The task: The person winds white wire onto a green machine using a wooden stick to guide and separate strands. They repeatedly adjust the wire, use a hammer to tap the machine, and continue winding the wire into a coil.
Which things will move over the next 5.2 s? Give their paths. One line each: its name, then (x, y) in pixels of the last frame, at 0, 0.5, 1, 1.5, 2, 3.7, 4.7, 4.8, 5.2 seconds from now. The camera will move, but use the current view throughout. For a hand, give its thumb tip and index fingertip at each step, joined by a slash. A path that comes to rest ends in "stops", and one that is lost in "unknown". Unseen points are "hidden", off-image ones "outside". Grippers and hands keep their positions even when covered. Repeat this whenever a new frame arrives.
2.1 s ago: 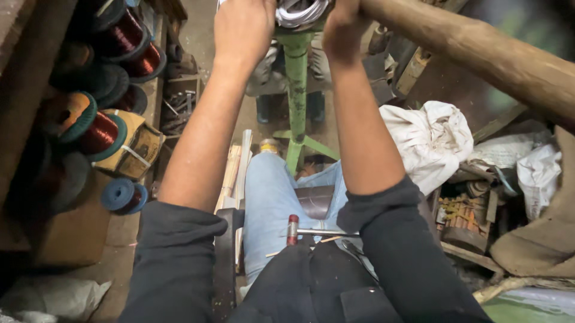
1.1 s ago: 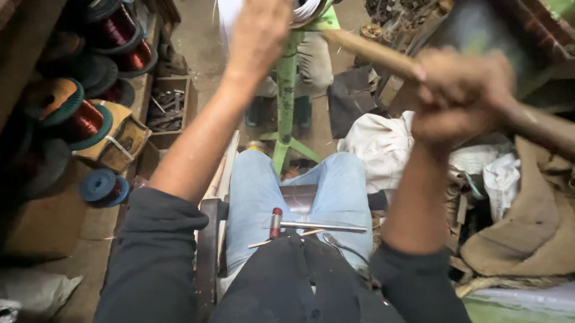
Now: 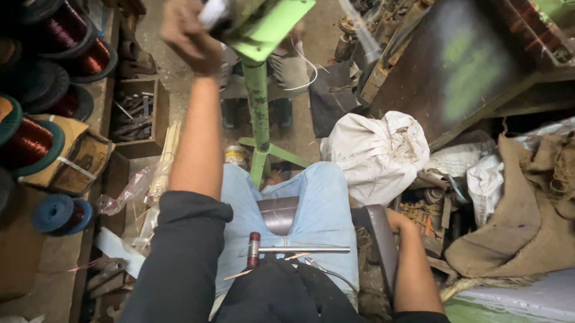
green motor stator with white wire windings: (256, 18) (249, 24) (250, 30) (251, 21) (245, 18) hidden hidden hidden hidden
left hand: (181, 6)/(197, 6) (202, 13)/(200, 11) (297, 51)/(306, 18) (219, 40)/(220, 8) unknown
right hand: (370, 222)/(368, 213) (385, 207)/(385, 200) (357, 198)/(357, 193) (325, 166)/(334, 156) (253, 48)/outside (355, 219)/(365, 200) (393, 229)/(405, 215) (392, 229)/(404, 214) (374, 220)/(391, 205)

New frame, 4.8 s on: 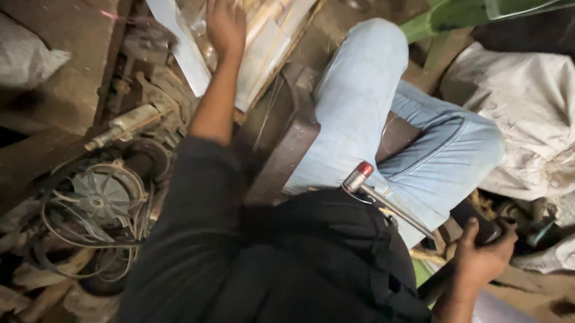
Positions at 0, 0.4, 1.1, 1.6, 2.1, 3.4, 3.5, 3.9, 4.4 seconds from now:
long thin bamboo stick: hidden (130, 89) hidden outside outside outside outside outside outside
right hand: (473, 226)/(503, 228) (468, 206)/(503, 213) (433, 238)/(456, 228) (528, 289)/outside outside unknown

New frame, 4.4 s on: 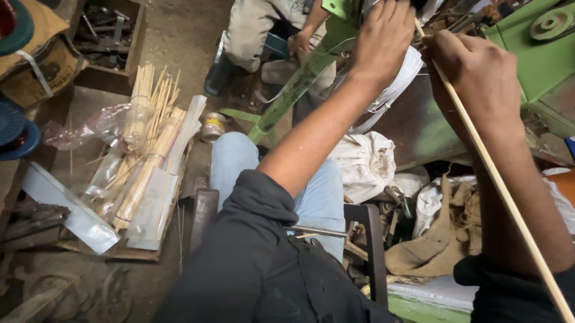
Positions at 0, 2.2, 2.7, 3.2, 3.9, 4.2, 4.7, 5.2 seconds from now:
green motor stator with white wire windings: (373, 11) (374, 6) (369, 18) outside (371, 6) (362, 12) (371, 19) (364, 15)
long thin bamboo stick: (485, 157) (397, 118) hidden hidden (441, 202) (400, 218) (419, 210) (475, 151)
left hand: (401, 28)/(405, 9) (377, 34)/(382, 9) (368, 44)/(384, 4) (372, 39)/(386, 6) (362, 32)/(370, 11) (364, 37)/(369, 13) (355, 46)/(375, 12) (346, 35)/(369, 14)
right hand: (432, 54)/(441, 50) (407, 23)/(407, 23) unknown

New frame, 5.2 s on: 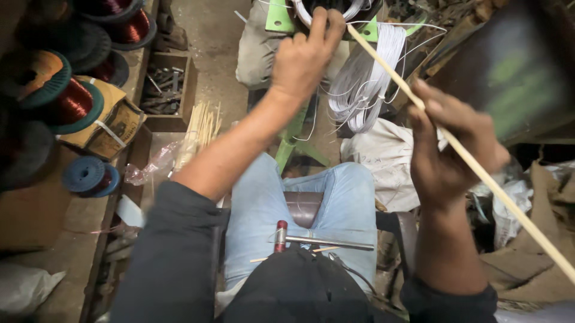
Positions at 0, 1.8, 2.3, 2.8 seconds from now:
long thin bamboo stick: (454, 144) (324, 105) (320, 82) (321, 78)
right hand: (416, 107)/(437, 104) (316, 51)/(322, 42) (312, 31)/(321, 17) (312, 27)/(317, 14)

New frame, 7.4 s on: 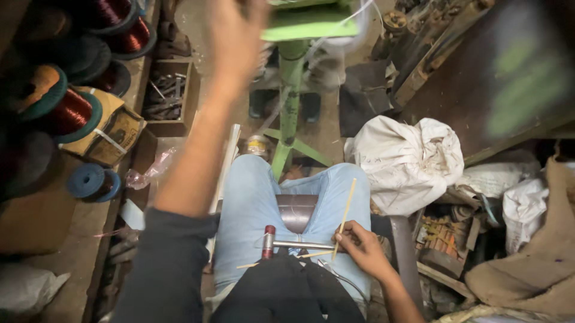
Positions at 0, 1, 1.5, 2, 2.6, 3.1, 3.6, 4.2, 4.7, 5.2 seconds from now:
green motor stator with white wire windings: hidden (283, 0) (283, 0) (306, 2) (304, 6) (305, 2) (307, 6) outside outside outside
long thin bamboo stick: (344, 218) (366, 193) (423, 121) (305, 27) (414, 78) (399, 79) (391, 64) (367, 79) (336, 76) (332, 85)
right hand: (340, 237)/(338, 234) (349, 212)/(350, 209) (372, 107)/(367, 93) (320, 37)/(328, 21) (374, 54)/(388, 49) (353, 46)/(372, 42) (343, 24)/(358, 21) (330, 35)/(342, 35) (312, 26)/(322, 32) (314, 30)/(319, 32)

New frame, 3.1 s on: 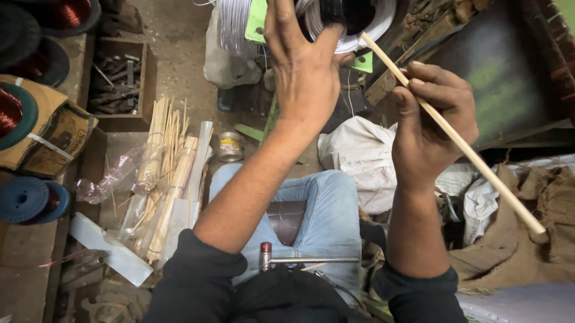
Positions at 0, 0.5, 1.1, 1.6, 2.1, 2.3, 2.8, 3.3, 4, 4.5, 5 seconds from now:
green motor stator with white wire windings: (337, 22) (337, 26) (341, 20) (345, 14) (346, 20) (345, 13) (336, 19) (349, 19) (342, 10) (332, 14) (332, 13)
long thin bamboo stick: (447, 127) (445, 115) (409, 121) (375, 114) (367, 121) (371, 116) (389, 102) (362, 125) (339, 187) (412, 158) (410, 116)
right hand: (398, 85)/(417, 83) (393, 63)/(410, 62) (368, 67)/(384, 71) (351, 56)/(363, 64) (350, 59)/(358, 63) (351, 56)/(362, 61) (358, 46)/(370, 53) (353, 62)/(359, 66) (324, 113)/(329, 119) (373, 107)/(392, 112) (369, 65)/(385, 67)

